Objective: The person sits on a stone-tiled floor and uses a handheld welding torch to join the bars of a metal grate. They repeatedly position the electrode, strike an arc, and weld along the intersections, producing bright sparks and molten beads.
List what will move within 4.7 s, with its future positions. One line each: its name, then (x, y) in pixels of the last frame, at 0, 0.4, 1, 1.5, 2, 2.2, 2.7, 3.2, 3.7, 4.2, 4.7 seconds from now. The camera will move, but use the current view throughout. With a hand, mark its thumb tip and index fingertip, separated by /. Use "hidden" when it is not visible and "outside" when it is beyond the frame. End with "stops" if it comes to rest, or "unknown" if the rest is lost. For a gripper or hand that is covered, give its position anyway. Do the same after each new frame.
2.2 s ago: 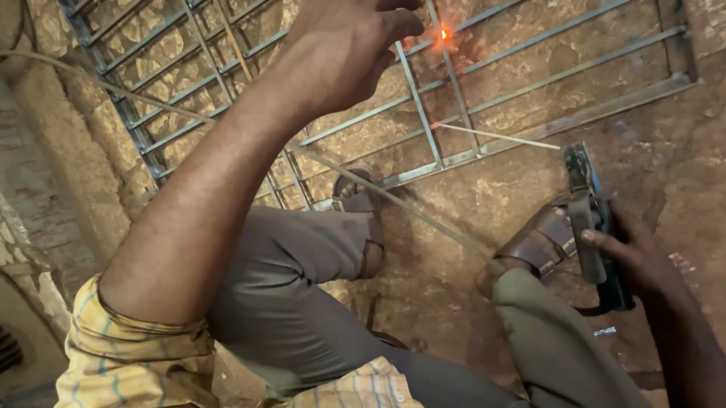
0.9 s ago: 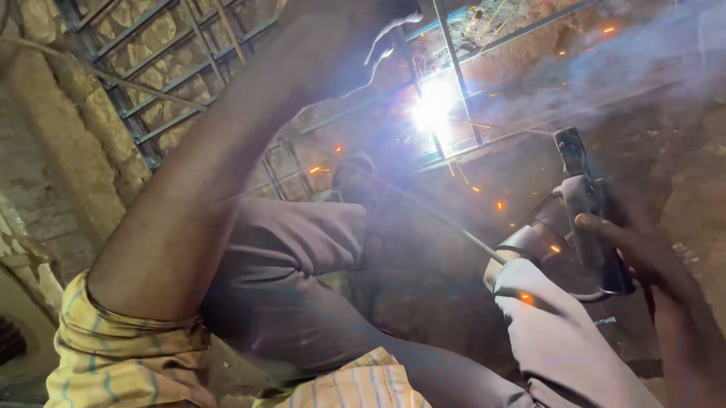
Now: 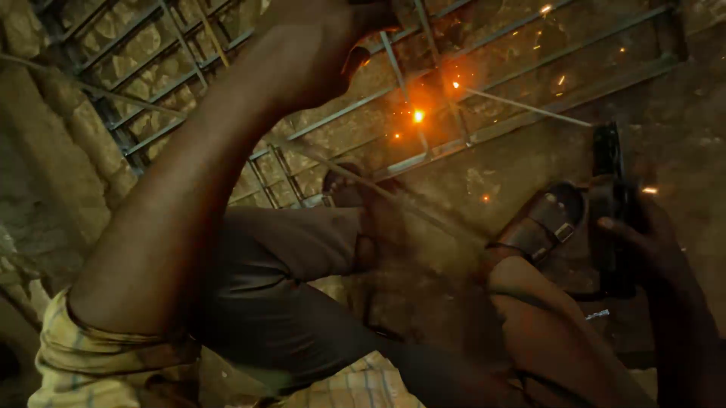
black welding electrode holder with rod and cable: (610, 211) (607, 216) (604, 212) (604, 209) (602, 208) (600, 209) (636, 197) outside (546, 82) (530, 135) (537, 134)
left hand: (369, 58)/(395, 23) (365, 56)/(391, 22) (376, 47)/(387, 16) (375, 53)/(393, 18) (370, 55)/(393, 22) (371, 54)/(392, 24) (361, 62)/(385, 28) (381, 2)/outside outside (362, 5)/outside (362, 21)/outside
right hand: (600, 223)/(602, 187) (602, 223)/(594, 200) (598, 222)/(585, 192) (599, 221)/(585, 189) (595, 218)/(580, 189) (594, 218)/(581, 189) (644, 202)/(629, 171) outside (607, 46)/(565, 53) (572, 114)/(542, 122) (575, 116)/(561, 116)

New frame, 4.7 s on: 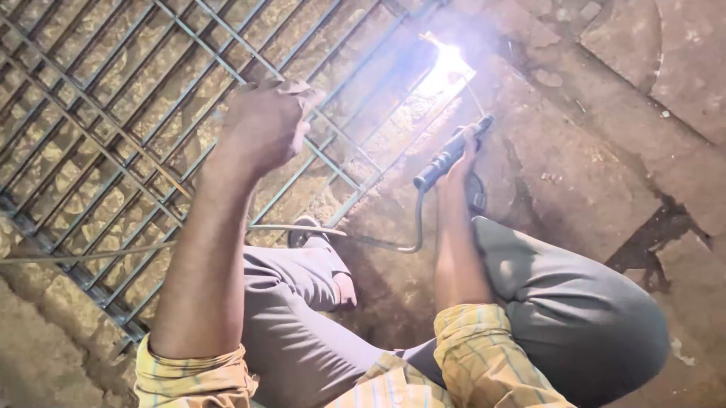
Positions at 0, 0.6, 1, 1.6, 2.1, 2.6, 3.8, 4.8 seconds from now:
black welding electrode holder with rod and cable: (453, 153) (456, 152) (462, 150) (464, 147) (462, 144) (465, 145) (453, 129) (453, 122)
left hand: (299, 122)/(320, 96) (292, 122)/(319, 97) (302, 128)/(317, 95) (297, 124)/(318, 95) (299, 126)/(319, 98) (297, 124)/(316, 98) (303, 128)/(323, 106) (304, 142)/(322, 105)
right hand: (470, 131)/(462, 135) (467, 132)/(460, 136) (482, 128)/(469, 132) (476, 126)/(467, 131) (466, 123)/(465, 125) (475, 123)/(466, 126) (470, 101)/(458, 113) (462, 99)/(455, 107)

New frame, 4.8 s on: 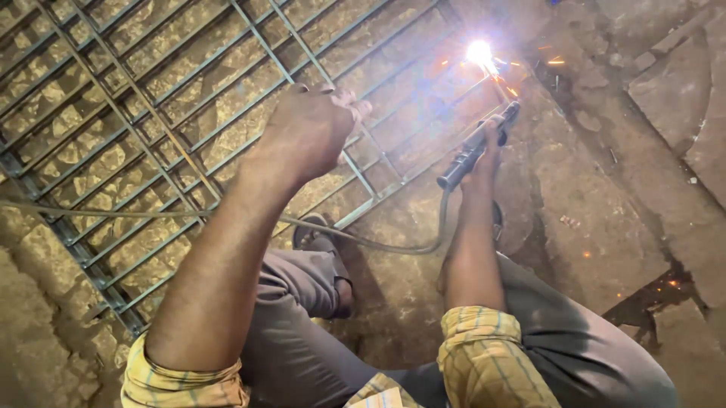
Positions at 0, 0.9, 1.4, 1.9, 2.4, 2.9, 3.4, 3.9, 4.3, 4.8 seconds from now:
black welding electrode holder with rod and cable: (478, 145) (480, 144) (480, 142) (480, 139) (468, 107) (466, 116) (466, 115) (466, 115) (467, 113) (467, 109)
left hand: (335, 146)/(361, 111) (334, 137)/(362, 109) (340, 120)/(358, 108) (337, 129)/(355, 111) (337, 127)/(358, 104) (332, 129)/(340, 121) (331, 135)/(343, 124) (326, 135)/(345, 119) (338, 121)/(348, 108) (336, 119)/(369, 79)
right hand: (492, 124)/(481, 130) (496, 121)/(481, 127) (496, 118)/(479, 129) (494, 115)/(481, 122) (496, 78)/(481, 84) (491, 92)/(472, 107) (488, 91)/(470, 103) (487, 90)/(468, 101) (481, 86)/(469, 96) (480, 83)/(466, 96)

